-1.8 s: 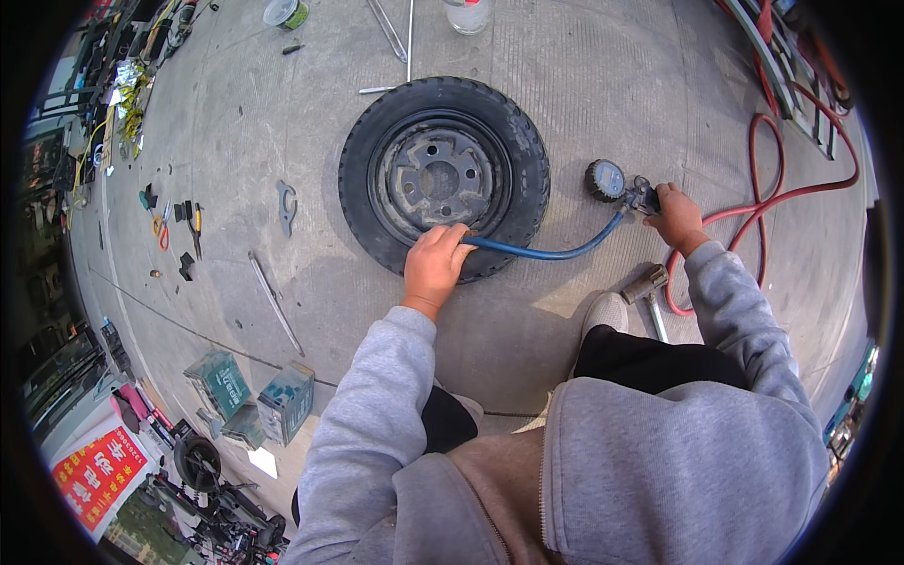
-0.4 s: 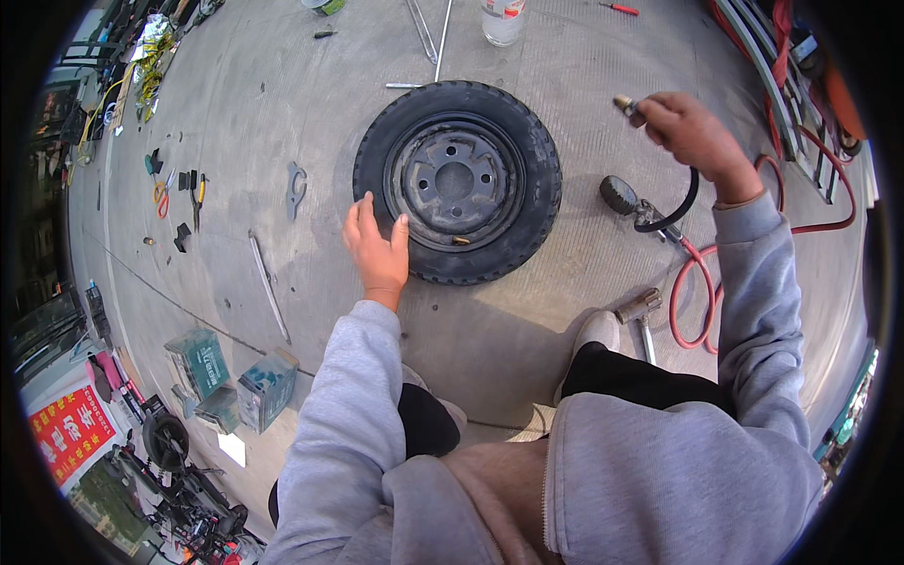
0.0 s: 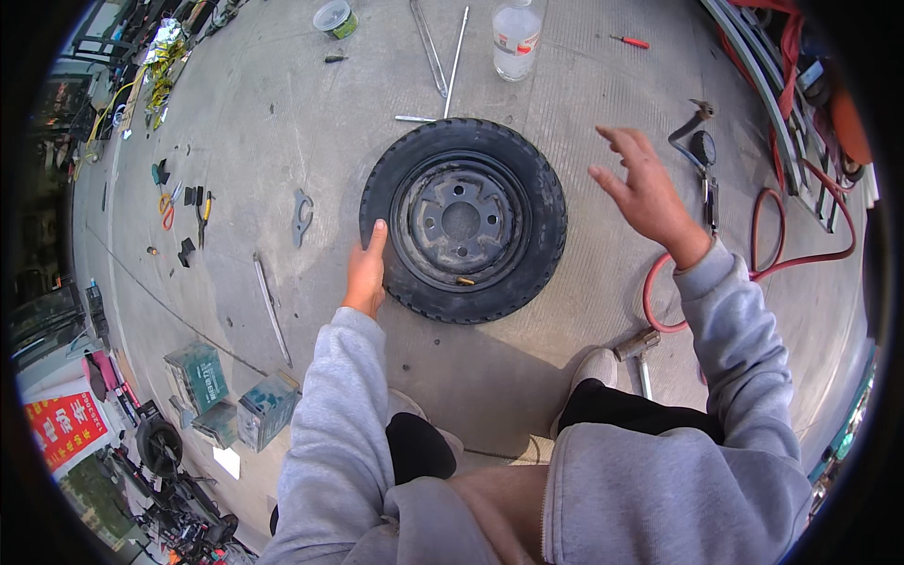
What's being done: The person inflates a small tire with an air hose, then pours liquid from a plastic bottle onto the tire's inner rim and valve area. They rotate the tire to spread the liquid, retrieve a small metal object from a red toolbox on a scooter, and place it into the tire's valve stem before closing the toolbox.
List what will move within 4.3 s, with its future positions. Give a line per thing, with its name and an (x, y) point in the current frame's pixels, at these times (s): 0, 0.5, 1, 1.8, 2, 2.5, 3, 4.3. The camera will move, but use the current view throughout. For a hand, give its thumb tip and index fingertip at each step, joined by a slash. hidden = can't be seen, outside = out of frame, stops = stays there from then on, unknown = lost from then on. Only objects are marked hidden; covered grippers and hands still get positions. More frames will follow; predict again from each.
small black tire on steel rim: (463, 220) (442, 186) (417, 193) (551, 164) (563, 153) (567, 150) (537, 181) (399, 250)
left hand: (378, 219)/(381, 228) (328, 238)/(309, 199) (382, 322)/(290, 261) (500, 358)/(509, 313) (482, 362)/(492, 330) (472, 377)/(477, 347) (460, 332)/(436, 251) (345, 287)/(338, 277)
right hand: (598, 171)/(605, 134) (560, 118)/(550, 99) (548, 137)/(561, 82) (623, 149)/(630, 107) (665, 119)/(640, 100) (670, 115)/(647, 108) (601, 173)/(603, 132) (479, 237)/(512, 232)

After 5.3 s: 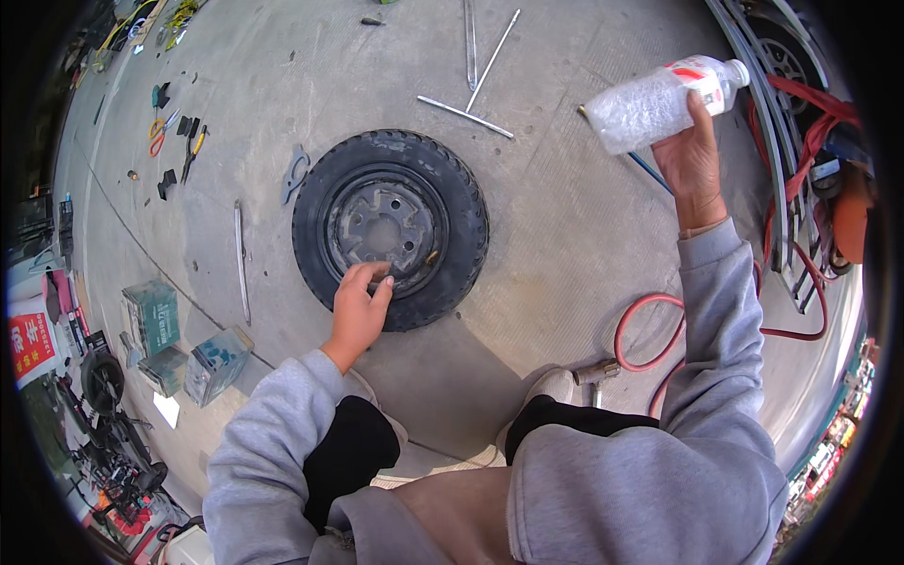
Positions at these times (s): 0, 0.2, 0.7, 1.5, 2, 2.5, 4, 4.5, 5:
small black tire on steel rim: (390, 230) (390, 230) (390, 230) (390, 230) (390, 230) (390, 230) (395, 232) (372, 293) (356, 319)
clear plastic bottle with red and white label: (661, 105) (658, 146) (542, 210) (517, 204) (508, 198) (496, 189) (585, 315) (581, 308) (564, 322)
left hand: (388, 283)/(385, 268) (407, 269)/(404, 251) (431, 256)/(430, 244) (389, 242)/(389, 232) (412, 249)/(415, 239) (418, 252)/(420, 241) (386, 176)/(424, 112) (315, 280)/(313, 195) (306, 344)/(262, 258)
right hand: (684, 97)/(662, 76) (631, 170)/(634, 137) (541, 212)/(518, 195) (506, 211)/(493, 206) (492, 210)/(481, 206) (476, 214)/(469, 212) (572, 334)/(571, 304) (573, 331)/(568, 294) (558, 346)/(552, 308)

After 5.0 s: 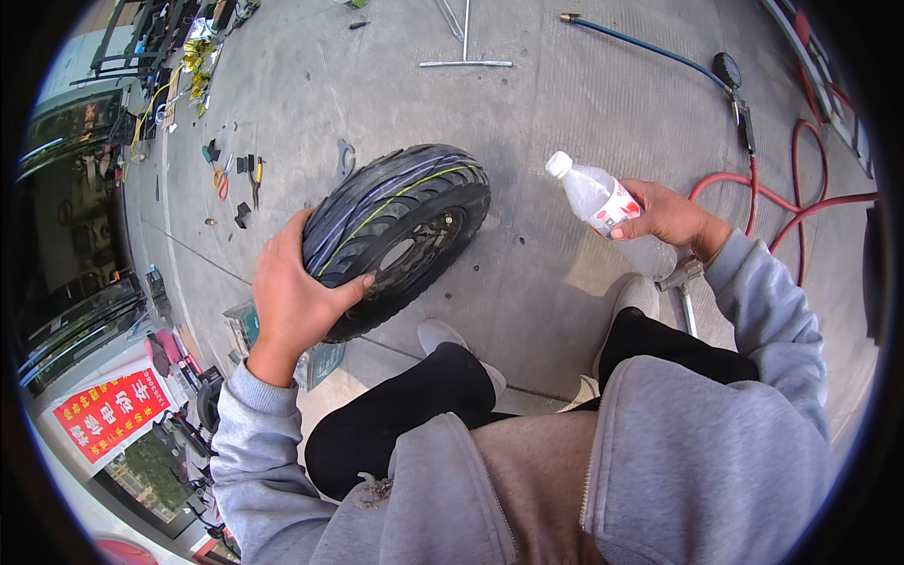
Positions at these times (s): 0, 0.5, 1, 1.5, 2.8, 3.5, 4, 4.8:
small black tire on steel rim: (393, 240) (387, 192) (385, 187) (379, 187) (354, 192) (354, 189) (354, 189) (399, 209)
clear plastic bottle with red and white label: (610, 212) (578, 207) (540, 209) (534, 199) (557, 186) (549, 191) (545, 195) (433, 194)
left hand: (361, 278)/(310, 214) (367, 210)/(299, 164) (376, 210)/(305, 162) (377, 211)/(306, 162) (314, 194)/(270, 175) (320, 189)/(270, 170) (328, 197)/(270, 168) (337, 243)/(362, 241)
right hand: (611, 238)/(602, 206) (560, 212)/(555, 194) (519, 199)/(525, 211) (518, 190)/(518, 202) (540, 160)/(542, 186) (529, 166)/(536, 192) (526, 178)/(535, 199) (397, 176)/(432, 196)

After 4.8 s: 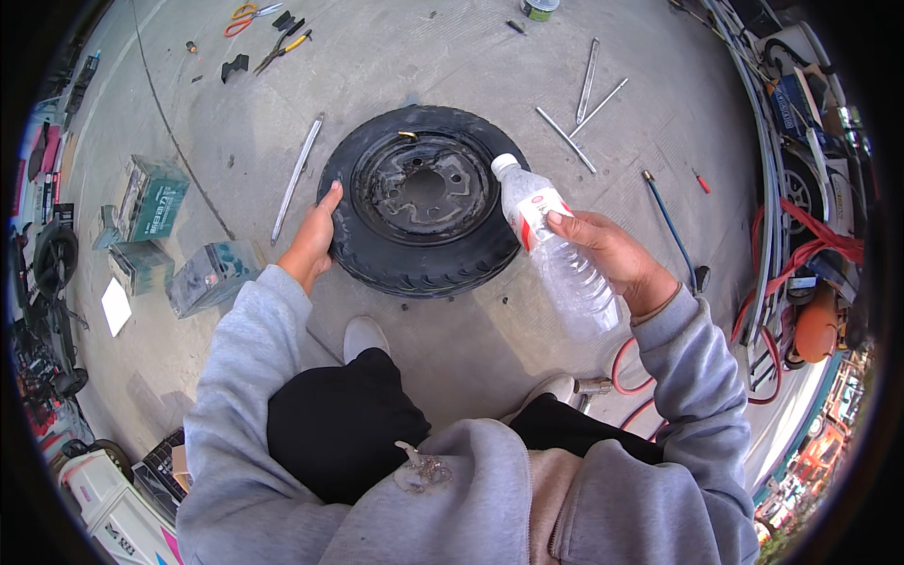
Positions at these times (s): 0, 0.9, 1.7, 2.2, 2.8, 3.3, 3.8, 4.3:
small black tire on steel rim: (424, 199) (428, 194) (419, 209) (413, 192) (410, 165) (424, 188) (420, 195) (420, 194)
clear plastic bottle with red and white label: (554, 242) (498, 151) (571, 253) (595, 266) (627, 259) (579, 262) (541, 257) (538, 258)
left hand: (338, 181)/(351, 195) (338, 168)/(348, 187) (342, 204)/(322, 181) (378, 239)/(384, 251) (340, 168)/(345, 167) (359, 153)/(347, 144) (348, 164)/(345, 165) (348, 168)/(342, 163)
right hand: (552, 209)/(533, 235) (464, 121)/(477, 154) (575, 231)/(551, 241) (603, 242)/(575, 250) (639, 240)/(606, 245) (576, 234)/(559, 256) (529, 227)/(520, 251) (523, 233)/(520, 249)

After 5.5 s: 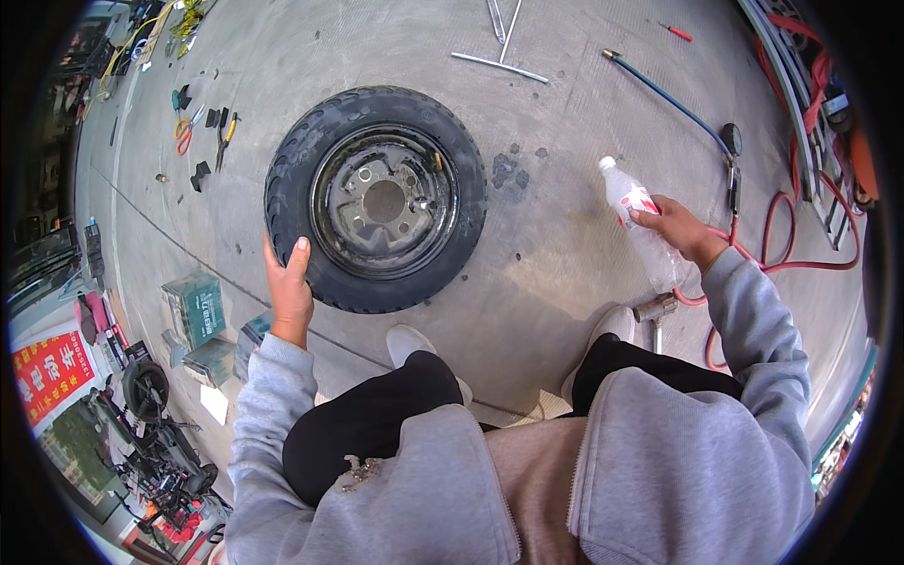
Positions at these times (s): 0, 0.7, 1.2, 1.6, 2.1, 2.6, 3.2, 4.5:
small black tire on steel rim: (376, 199) (385, 186) (385, 187) (383, 187) (383, 188) (383, 188) (383, 187) (385, 166)
clear plastic bottle with red and white label: (643, 222) (635, 218) (620, 225) (617, 226) (617, 226) (617, 225) hidden (619, 210)
left hand: (299, 233)/(284, 217) (296, 197)/(294, 191) (293, 192)/(304, 192) stops
right hand: (632, 212)/(634, 210) (622, 214)/(635, 207) (605, 234)/(634, 208) stops

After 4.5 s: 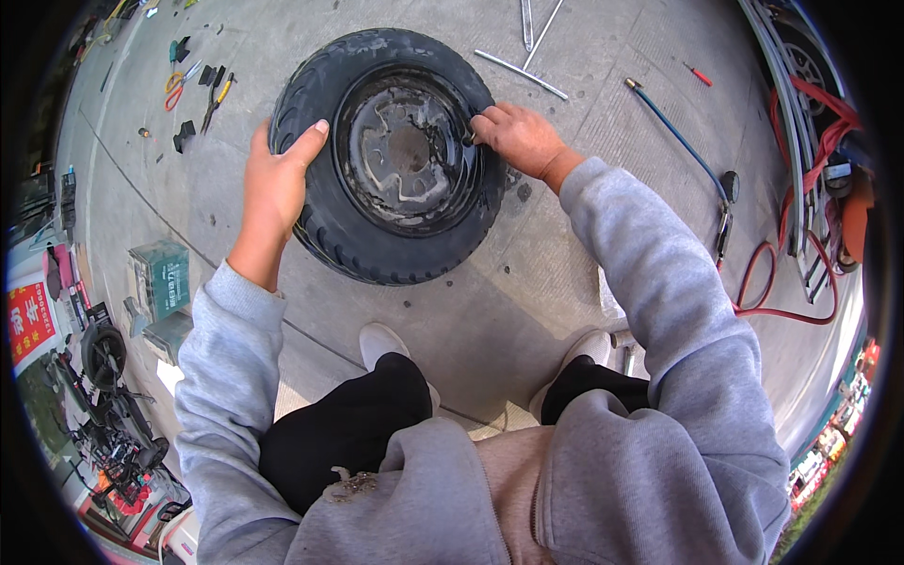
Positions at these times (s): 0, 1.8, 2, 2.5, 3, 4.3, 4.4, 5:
small black tire on steel rim: (391, 155) (388, 163) (386, 168) (393, 185) (390, 179) (383, 149) stops
left hand: (322, 123)/(288, 117) (299, 139)/(286, 141) (295, 151)/(288, 154) (300, 193)/(306, 194) (296, 174)/(300, 178) (298, 101)/(289, 114) stops
right hand: (481, 140)/(483, 132) (545, 275)/(555, 221) (543, 280)/(554, 223) (539, 281)/(552, 221) (539, 283)/(551, 221) stops

